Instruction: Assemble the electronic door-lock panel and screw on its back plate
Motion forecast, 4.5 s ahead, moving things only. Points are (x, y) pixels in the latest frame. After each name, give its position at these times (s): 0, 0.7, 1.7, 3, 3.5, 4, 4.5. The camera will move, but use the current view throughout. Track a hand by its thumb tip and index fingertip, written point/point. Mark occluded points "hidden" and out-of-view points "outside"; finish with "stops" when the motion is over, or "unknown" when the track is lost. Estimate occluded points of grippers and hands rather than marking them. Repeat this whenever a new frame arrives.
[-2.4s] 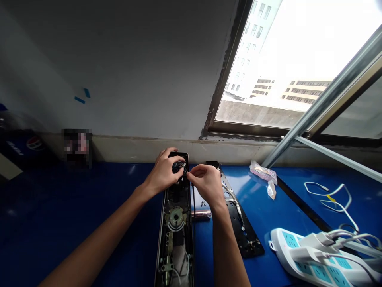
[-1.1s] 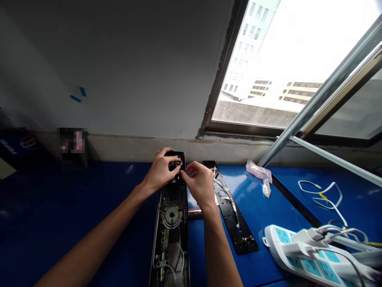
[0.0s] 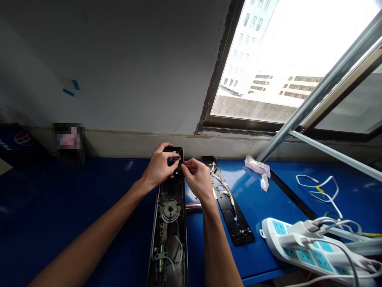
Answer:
left hand: (178, 160)/(181, 157) (179, 159)/(181, 154) (177, 177)/(184, 179) (175, 209)/(184, 216) (175, 205)/(183, 208) (174, 204)/(182, 208) (172, 198)/(181, 200)
right hand: (181, 165)/(181, 168) (186, 199)/(190, 193) (182, 182)/(191, 181) (188, 253)/(196, 239) (188, 260)/(188, 241) (188, 260)/(185, 241) (191, 211)/(197, 207)

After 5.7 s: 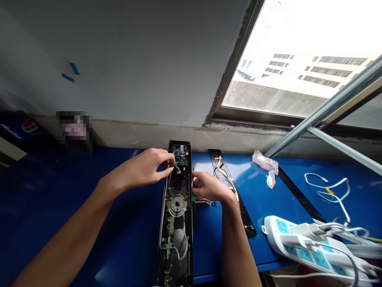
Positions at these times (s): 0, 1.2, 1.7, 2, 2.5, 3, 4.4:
green and black screwdriver: (194, 199) (200, 165) (196, 158) (194, 157) (197, 155) (207, 162) (244, 172)
left hand: (174, 168)/(174, 170) (128, 134)/(114, 142) (123, 130)/(114, 138) (112, 127)/(106, 137) (121, 126)/(119, 133) (158, 134)/(158, 139) (219, 181)/(229, 175)
right hand: (194, 192)/(187, 186) (198, 148)/(189, 144) (195, 144)/(188, 142) (195, 144)/(188, 143) (194, 144)/(188, 140) (200, 168)/(190, 142) (221, 171)/(213, 154)

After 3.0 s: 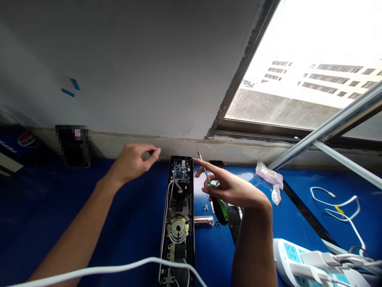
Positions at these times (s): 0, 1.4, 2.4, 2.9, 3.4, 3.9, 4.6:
green and black screwdriver: (215, 196) (238, 199) (231, 184) (234, 185) (235, 183) (234, 180) (220, 158)
small metal screw: hidden hidden (214, 208) (214, 208) (214, 208) (211, 208) (183, 187)
left hand: (160, 151)/(160, 155) (225, 205)/(235, 199) (210, 200)/(206, 202) (209, 195)/(207, 197) (208, 192)/(206, 195) (203, 189)/(207, 191) (184, 192)/(186, 191)
right hand: (204, 190)/(193, 160) (226, 192)/(217, 172) (229, 187)/(229, 180) (232, 186)/(232, 178) (232, 184)/(232, 175) (233, 180)/(232, 170) (222, 151)/(227, 136)

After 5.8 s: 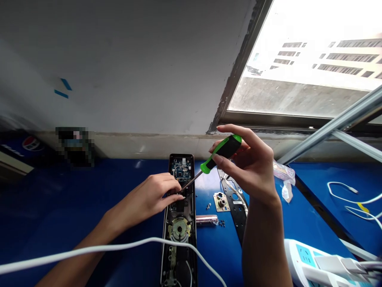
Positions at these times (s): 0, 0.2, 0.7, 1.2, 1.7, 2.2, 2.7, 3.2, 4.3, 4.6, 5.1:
green and black screwdriver: (215, 159) (214, 159) (203, 163) (208, 156) (185, 160) (165, 164) (166, 167) (165, 169) (165, 172) (171, 174) (167, 172)
left hand: (183, 197)/(180, 197) (181, 196)/(180, 196) (181, 199)/(175, 204) (185, 196)/(185, 189) (169, 191)/(175, 179) (173, 192)/(173, 183) (173, 193)/(172, 184) (173, 195)/(175, 176) stops
right hand: (212, 160)/(218, 129) (212, 159)/(218, 130) (206, 173)/(205, 129) (200, 166)/(218, 123) (181, 173)/(187, 131) (164, 176)/(158, 144) (160, 176)/(154, 148) (173, 165)/(156, 149) (173, 170)/(157, 149) (167, 178)/(164, 156) (177, 170)/(155, 149)

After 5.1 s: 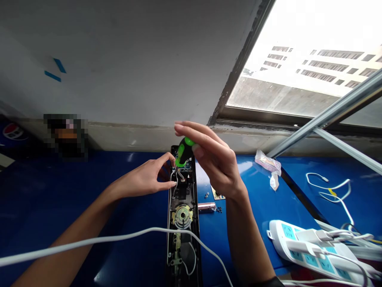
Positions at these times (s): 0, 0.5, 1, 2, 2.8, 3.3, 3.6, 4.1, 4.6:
green and black screwdriver: (184, 154) (186, 155) (187, 160) (209, 161) (226, 156) (227, 148) (225, 149) (217, 148) (209, 150)
small metal screw: (209, 195) (209, 195) (209, 195) (209, 195) (211, 196) (193, 182) (190, 182) hidden hidden
left hand: (179, 183)/(177, 168) (180, 183)/(178, 167) (179, 183)/(178, 169) (193, 182)/(196, 178) (187, 183)/(194, 178) (191, 185)/(193, 184) (190, 186)/(190, 187) (186, 182)/(189, 171) (186, 182)/(189, 171)
right hand: (193, 152)/(174, 131) (193, 157)/(179, 135) (184, 168)/(174, 149) (204, 161)/(209, 149) (219, 147)/(227, 133) (225, 137)/(237, 117) (222, 153)/(231, 128) (212, 153)/(215, 131) (200, 158)/(198, 135)

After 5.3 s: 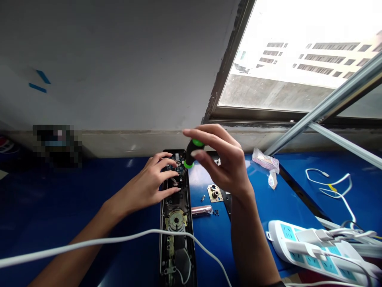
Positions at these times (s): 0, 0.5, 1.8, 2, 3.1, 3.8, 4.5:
green and black screwdriver: (192, 155) (193, 156) (190, 154) (188, 155) (199, 153) (211, 169) (221, 154)
left hand: (178, 189)/(180, 178) (179, 189)/(180, 178) (179, 187)/(181, 178) (179, 187)/(181, 177) (183, 192)/(184, 175) (182, 186)/(186, 167) (185, 198)/(188, 182)
right hand: (192, 155)/(183, 136) (195, 155)/(185, 139) (195, 152)/(180, 133) (190, 154)/(179, 137) (199, 161)/(188, 137) (208, 171)/(205, 159) (215, 150)/(222, 131)

